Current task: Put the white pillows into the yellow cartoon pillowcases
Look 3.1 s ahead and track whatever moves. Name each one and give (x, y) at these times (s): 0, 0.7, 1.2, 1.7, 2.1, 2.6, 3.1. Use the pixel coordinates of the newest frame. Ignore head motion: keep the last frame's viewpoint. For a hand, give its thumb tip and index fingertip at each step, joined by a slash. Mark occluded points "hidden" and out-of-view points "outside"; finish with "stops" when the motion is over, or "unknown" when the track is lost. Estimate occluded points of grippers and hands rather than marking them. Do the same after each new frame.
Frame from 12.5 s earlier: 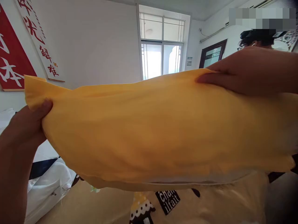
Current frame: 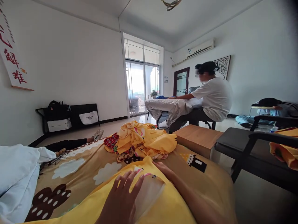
yellow cartoon pillowcase: (126, 202) (125, 190) (119, 199) (112, 216) (91, 205) outside (90, 205)
white pillow: hidden hidden (154, 213) outside outside outside outside
left hand: (127, 201)/(140, 182) (115, 209)/(118, 217) (116, 170)/(114, 175) (100, 154)/(99, 158) (82, 126)/(74, 131) (113, 69)/(109, 84) (116, 105)/(113, 107)
right hand: (150, 161)/(154, 169) (147, 151)/(149, 153) (148, 142)/(150, 146) (154, 133)/(154, 137) (155, 91)/(158, 97) (139, 21)/(150, 38) (181, 172)/(172, 161)

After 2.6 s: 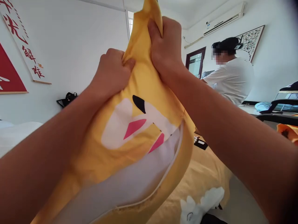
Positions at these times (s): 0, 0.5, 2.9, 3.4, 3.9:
yellow cartoon pillowcase: (121, 152) (119, 151) (112, 161) (107, 161) (101, 160)
white pillow: (126, 184) (122, 165) (116, 180) (117, 174) (119, 169)
left hand: (133, 60)/(128, 72) (131, 89)/(128, 92) (181, 211)/(184, 200) unknown
right hand: (151, 21)/(159, 35) (181, 139)/(175, 134) (195, 205)/(202, 216) unknown

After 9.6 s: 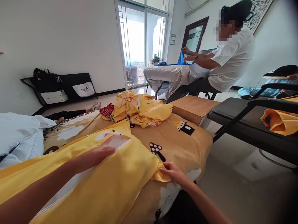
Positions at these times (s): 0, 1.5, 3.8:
white pillow: (74, 180) (62, 173) (66, 173)
left hand: (122, 155)/(117, 162) (138, 143)/(133, 138) (136, 136)/(132, 138)
right hand: (158, 169)/(158, 172) (149, 146)/(151, 148) (154, 146)/(152, 148)

